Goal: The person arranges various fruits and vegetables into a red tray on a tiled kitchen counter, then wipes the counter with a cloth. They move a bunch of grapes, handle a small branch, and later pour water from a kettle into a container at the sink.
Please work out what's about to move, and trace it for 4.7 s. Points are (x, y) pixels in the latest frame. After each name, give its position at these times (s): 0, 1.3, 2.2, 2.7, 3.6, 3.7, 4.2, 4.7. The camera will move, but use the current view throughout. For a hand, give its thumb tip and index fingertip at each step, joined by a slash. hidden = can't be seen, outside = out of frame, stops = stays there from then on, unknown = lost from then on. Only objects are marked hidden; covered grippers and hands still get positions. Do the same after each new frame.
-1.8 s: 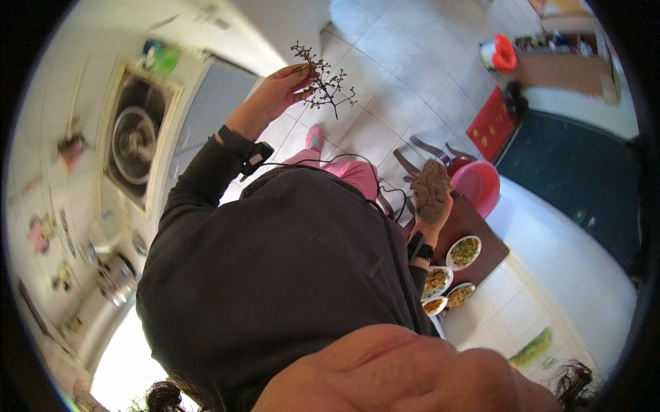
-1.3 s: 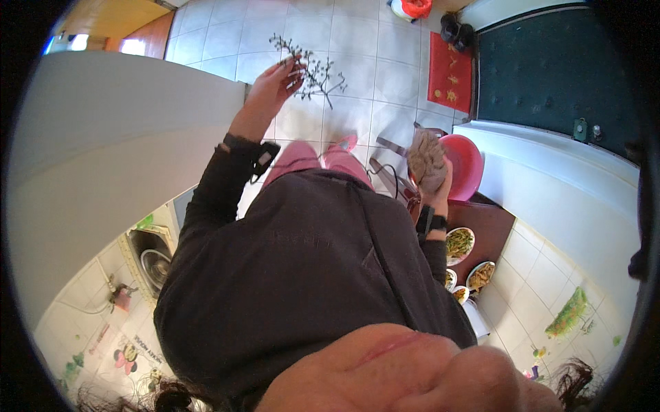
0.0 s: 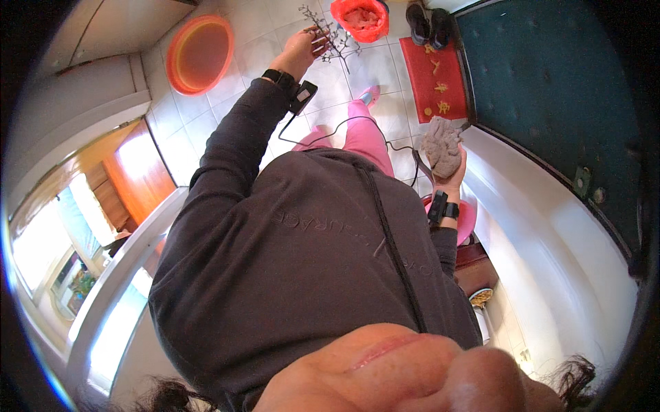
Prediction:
bare grape stem: (330, 39) (370, 14) stops
brown cleaning rag: (441, 146) (419, 129) (416, 119) (407, 95) (301, 21) hidden hidden hidden
left hand: (315, 33)/(317, 28) (362, 8)/(363, 5) (358, 16)/(358, 14) (331, 22)/(328, 24) (317, 99)/(313, 92) (317, 94)/(311, 87) (323, 91)/(317, 85) (323, 92)/(316, 85)
right hand: (460, 146)/(447, 133) (437, 120)/(424, 116) (431, 110)/(419, 105) (418, 76)/(405, 75) outside (315, 12)/(318, 11) (373, 21)/(375, 13) (377, 21)/(377, 16)

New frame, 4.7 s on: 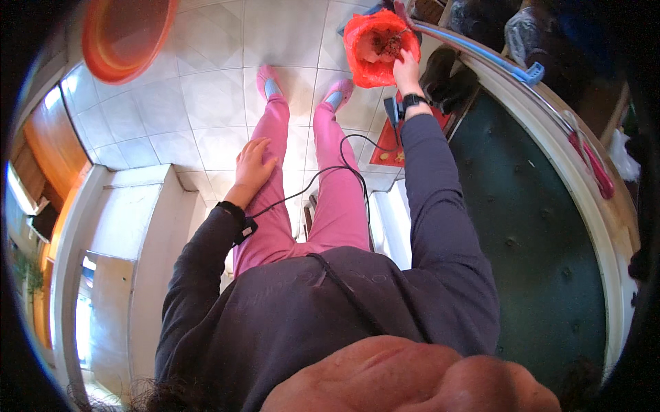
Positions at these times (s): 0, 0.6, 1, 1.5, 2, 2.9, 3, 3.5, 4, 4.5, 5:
left hand: (273, 159)/(268, 140) (180, 243)/(168, 220) (208, 295)/(199, 280) (250, 333)/(241, 329) (260, 332)/(256, 328) (264, 332)/(262, 330) (264, 334)/(262, 332) (251, 332)/(249, 329) (236, 331)/(236, 328) (231, 329)/(230, 326) (229, 329)/(228, 326)
right hand: (395, 59)/(399, 49) (388, 122)/(393, 100) (397, 114)/(394, 100) (261, 182)/(255, 164) (212, 242)/(208, 229) (212, 305)/(213, 300) (212, 308)/(214, 302) (190, 306)/(193, 302) (177, 280)/(178, 276) (178, 284)/(180, 279) (178, 290)/(178, 286)

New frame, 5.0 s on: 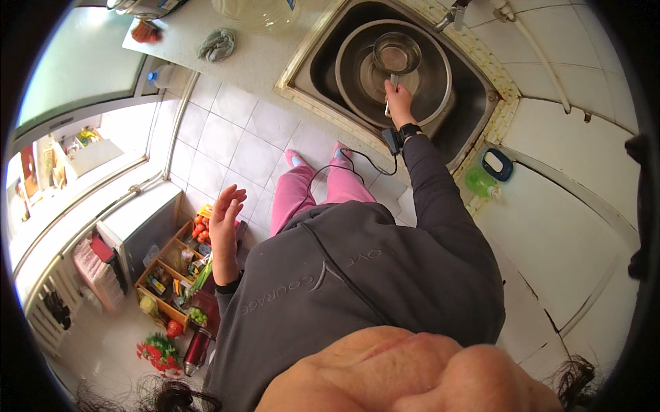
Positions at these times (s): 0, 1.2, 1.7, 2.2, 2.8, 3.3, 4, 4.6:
small steel saucepan with long handle: (396, 54) outside outside outside outside outside outside outside
left hand: (235, 200)/(235, 186) (169, 31)/(186, 26) outside outside stops
right hand: (385, 81)/(388, 94) outside outside outside outside outside outside outside

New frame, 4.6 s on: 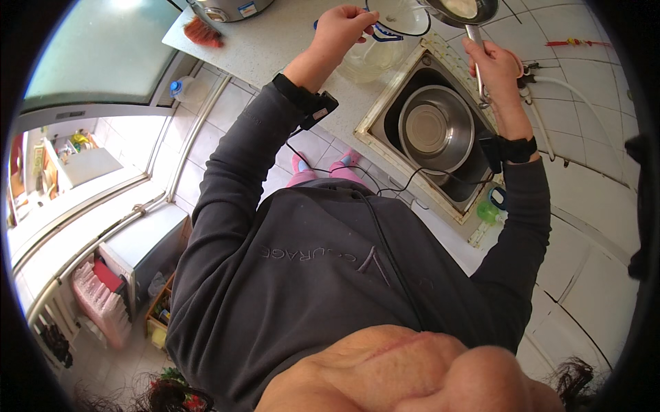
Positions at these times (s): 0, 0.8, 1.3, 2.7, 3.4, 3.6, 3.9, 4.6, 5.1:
small steel saucepan with long handle: (460, 7) (469, 24) (466, 21) (462, 15) (459, 9) (460, 11) (462, 16) (462, 16) (459, 9)
left hand: (373, 15)/(372, 26) (371, 14)/(372, 24) (359, 23)/(359, 28) (223, 166)/(228, 161) (335, 37)/(329, 15) (376, 18)/outside (376, 17)/outside (237, 131)/(236, 122) (237, 154)/(237, 146)
right hand: (464, 40)/(470, 58) (463, 44)/(467, 56) (460, 44)/(465, 58) (456, 42)/(462, 56) stops

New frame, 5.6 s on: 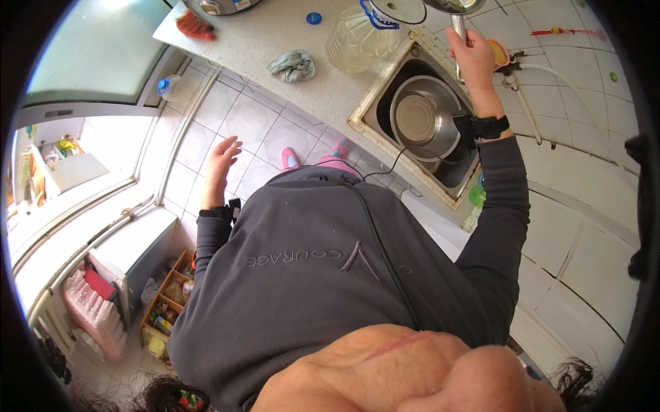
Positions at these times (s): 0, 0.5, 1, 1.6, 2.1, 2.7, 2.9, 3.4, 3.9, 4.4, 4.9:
small steel saucepan with long handle: (453, 4) (454, 5) (458, 12) (456, 7) (457, 8) (457, 8) (456, 9) (456, 10) (453, 16) (454, 91) (435, 136)
left hand: (235, 144)/(236, 137) (236, 144)/(236, 137) (237, 141)/(238, 134) (238, 140)/(238, 134) (237, 140)/(237, 134) (237, 141)/(238, 135) (237, 141)/(238, 135) (237, 142)/(238, 135) (236, 142)/(238, 135) (233, 145)/(233, 139) (253, 137)/(251, 131)
right hand: (448, 30)/(451, 40) (448, 29)/(452, 38) (448, 29)/(455, 39) (447, 29)/(455, 38) (447, 30)/(455, 38) (446, 31)/(456, 39) (445, 30)/(457, 38) (446, 31)/(458, 38) (447, 34)/(459, 37) (447, 126)/(454, 133) (427, 152)/(427, 153)

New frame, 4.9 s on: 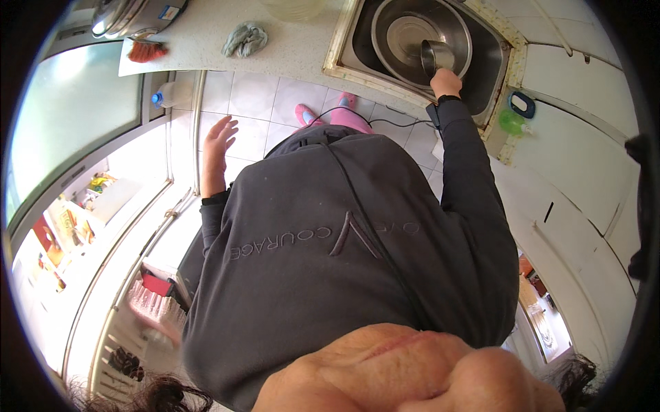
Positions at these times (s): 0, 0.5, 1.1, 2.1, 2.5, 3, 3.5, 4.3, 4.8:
small steel saucepan with long handle: (437, 58) (404, 43) (422, 24) stops
left hand: (229, 124)/(230, 117) (242, 123)/(243, 116) (250, 132)/(250, 125) (250, 128)/(250, 121) (220, 148)/(222, 140) (203, 162)/(204, 153) (206, 160)/(209, 151) stops
right hand: (438, 77)/(439, 79) (405, 64)/(408, 71) (410, 37)/(405, 45) (411, 54)/(413, 52) (374, 81)/(379, 82) (376, 77)/(384, 73) stops

